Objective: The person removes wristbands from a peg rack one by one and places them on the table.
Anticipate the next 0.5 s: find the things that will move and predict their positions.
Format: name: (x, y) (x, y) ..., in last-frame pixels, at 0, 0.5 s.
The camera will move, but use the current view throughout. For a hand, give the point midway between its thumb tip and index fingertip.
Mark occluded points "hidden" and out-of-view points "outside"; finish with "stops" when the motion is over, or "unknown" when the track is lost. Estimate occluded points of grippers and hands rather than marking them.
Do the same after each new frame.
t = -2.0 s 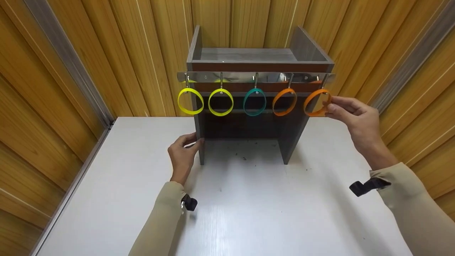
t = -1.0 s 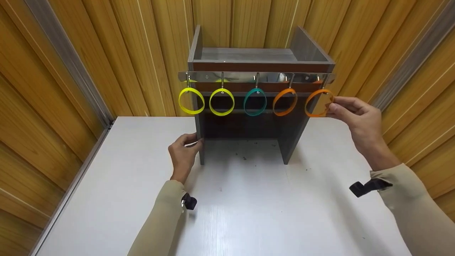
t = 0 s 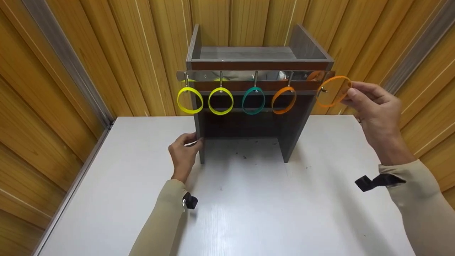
orange wristband: (333, 92) (347, 97)
right hand: (353, 92) (368, 97)

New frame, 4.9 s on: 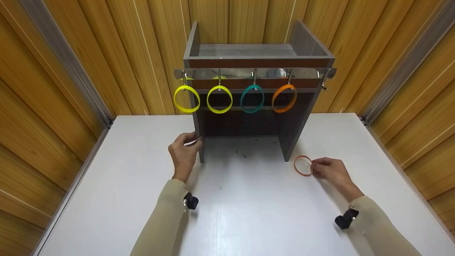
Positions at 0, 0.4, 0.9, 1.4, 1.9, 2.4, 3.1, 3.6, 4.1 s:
right hand: (316, 166) (317, 169) (320, 161) (323, 144) (321, 132) (316, 120) (304, 113) (296, 110) (295, 109)

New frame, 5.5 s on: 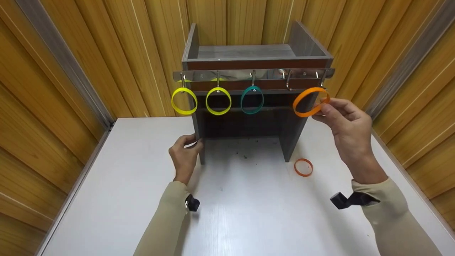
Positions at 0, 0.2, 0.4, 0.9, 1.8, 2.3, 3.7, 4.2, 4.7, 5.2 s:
orange wristband: (311, 102) (316, 105) (318, 111) (321, 126) (328, 141) (328, 147) (324, 162) (323, 165) stops
right hand: (327, 108) (331, 112) (333, 118) (336, 133) (340, 148) (339, 153) (336, 166) (335, 169) (336, 168) (320, 153)

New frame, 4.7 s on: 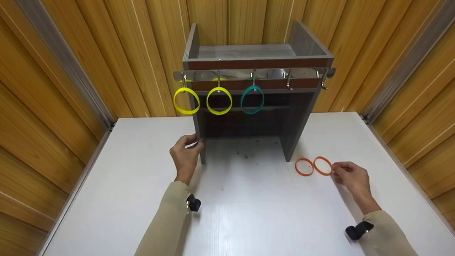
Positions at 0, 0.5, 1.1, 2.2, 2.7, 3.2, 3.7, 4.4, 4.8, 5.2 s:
left hand: (203, 141) (203, 141) (203, 141) (203, 141) (203, 143) (203, 147) (196, 141) (188, 120) (183, 111) (180, 107)
right hand: (337, 168) (321, 153) (305, 148) (298, 144) stops

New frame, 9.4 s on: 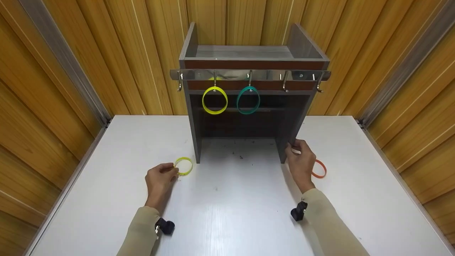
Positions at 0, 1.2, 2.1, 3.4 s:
left hand: (179, 170) (186, 147) (204, 125) (210, 108)

